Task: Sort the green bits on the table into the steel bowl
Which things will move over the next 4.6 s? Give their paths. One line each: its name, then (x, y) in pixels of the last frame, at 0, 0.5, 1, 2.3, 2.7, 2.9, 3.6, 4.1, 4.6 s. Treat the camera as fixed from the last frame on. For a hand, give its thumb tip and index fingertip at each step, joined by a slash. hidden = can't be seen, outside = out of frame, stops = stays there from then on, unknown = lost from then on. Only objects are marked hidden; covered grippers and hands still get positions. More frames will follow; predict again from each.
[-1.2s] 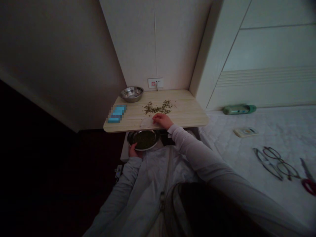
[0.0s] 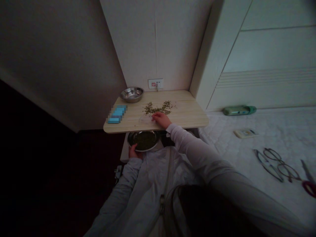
steel bowl of green beans: (143, 140) (144, 140) (143, 140) hidden (145, 140) (152, 141) (154, 140) stops
clear plastic protractor: (145, 120) (138, 121) (142, 122) (166, 118) (177, 107) (169, 109) (160, 114) stops
right hand: (153, 117)/(152, 118) (146, 118)/(144, 118) (149, 118)/(148, 119) (173, 117)/(172, 118) (182, 111)/(182, 111) (176, 111)/(175, 112) (167, 112)/(166, 113) stops

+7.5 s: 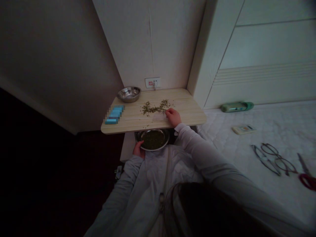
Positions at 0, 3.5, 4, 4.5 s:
clear plastic protractor: (159, 116) (149, 122) stops
right hand: (167, 113)/(166, 115) (157, 120)/(154, 119) stops

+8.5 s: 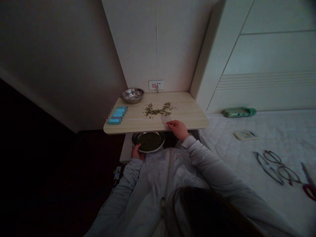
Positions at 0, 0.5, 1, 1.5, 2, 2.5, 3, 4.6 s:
clear plastic protractor: (166, 120) (173, 114) (173, 116) (172, 117) (170, 115) (167, 117) (167, 117) (181, 110)
right hand: (169, 125)/(167, 124) (176, 118)/(176, 112) (178, 119)/(176, 114) (178, 119)/(176, 115) (175, 117)/(173, 113) (173, 119)/(170, 115) (173, 119)/(169, 115) (189, 112)/(186, 109)

